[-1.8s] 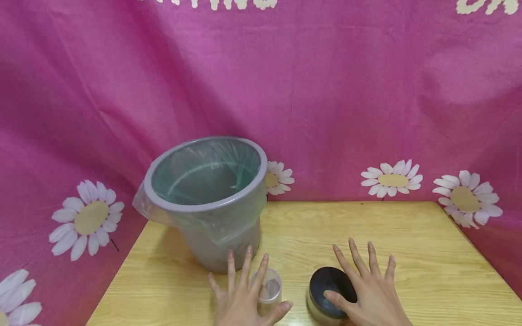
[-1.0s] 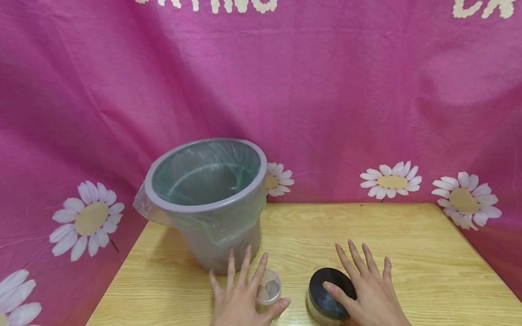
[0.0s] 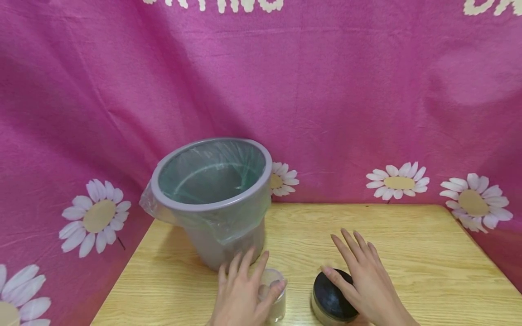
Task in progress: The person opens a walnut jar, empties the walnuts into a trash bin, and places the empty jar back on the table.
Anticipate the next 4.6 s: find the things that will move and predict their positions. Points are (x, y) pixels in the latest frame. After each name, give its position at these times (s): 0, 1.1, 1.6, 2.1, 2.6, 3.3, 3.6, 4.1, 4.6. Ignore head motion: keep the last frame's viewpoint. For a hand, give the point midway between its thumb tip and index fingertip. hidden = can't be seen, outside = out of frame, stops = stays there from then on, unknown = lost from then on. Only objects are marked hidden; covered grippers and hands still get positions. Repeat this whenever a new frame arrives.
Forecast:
gray trash bin with plastic liner: (217, 204) (217, 204) (217, 204) (217, 204) (217, 204) (222, 203) (222, 202) (228, 202) (241, 200)
left hand: (278, 260) (265, 233) (250, 221) (221, 199) (200, 172) (190, 162) (192, 163) (202, 164) (215, 161)
right hand: (327, 247) (312, 223) (302, 214) (288, 181) (274, 164) (265, 156) (264, 156) (269, 156) (282, 154)

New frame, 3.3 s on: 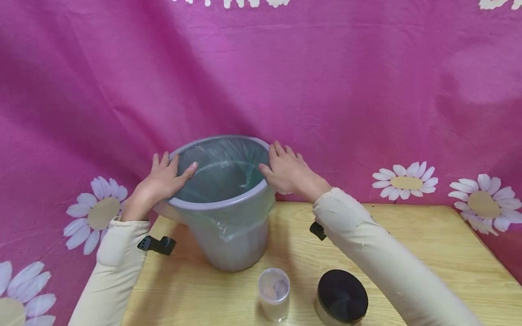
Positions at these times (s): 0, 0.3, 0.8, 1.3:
gray trash bin with plastic liner: (225, 202) (225, 201) (232, 201) (245, 199)
left hand: (193, 160) (195, 162) (205, 162) (219, 159)
right hand: (269, 154) (268, 155) (273, 154) (287, 153)

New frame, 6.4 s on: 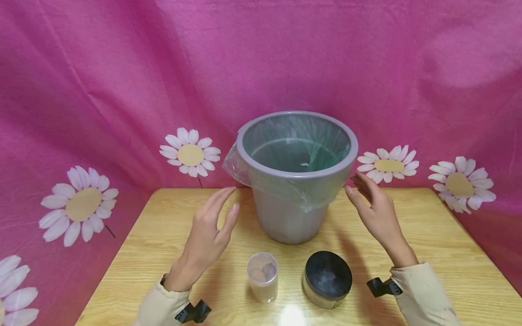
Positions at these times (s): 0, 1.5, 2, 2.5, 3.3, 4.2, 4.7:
clear plastic walnut jar: (263, 277) (263, 277) (263, 277) (265, 280) (265, 281) (272, 276) (290, 267)
clear plastic jar lid: (263, 268) (263, 268) (263, 268) (263, 268) (263, 270) (267, 264) (279, 253)
left hand: (241, 196) (264, 256) (266, 261) (268, 262) (269, 262) (272, 256) (283, 250)
right hand: (351, 179) (289, 265) (280, 272) (271, 280) (264, 277) (270, 272) (288, 266)

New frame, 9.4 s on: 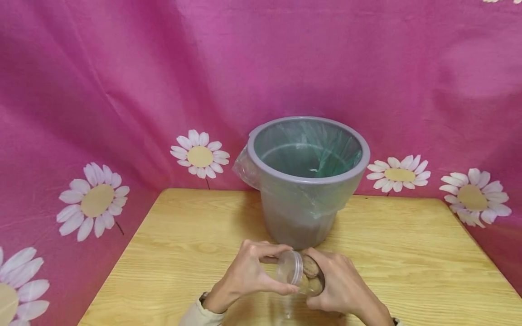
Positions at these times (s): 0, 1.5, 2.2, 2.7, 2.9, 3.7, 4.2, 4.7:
right hand: (305, 275) (308, 268) (306, 269) (306, 269) (305, 268) (301, 264) (305, 264) (307, 265)

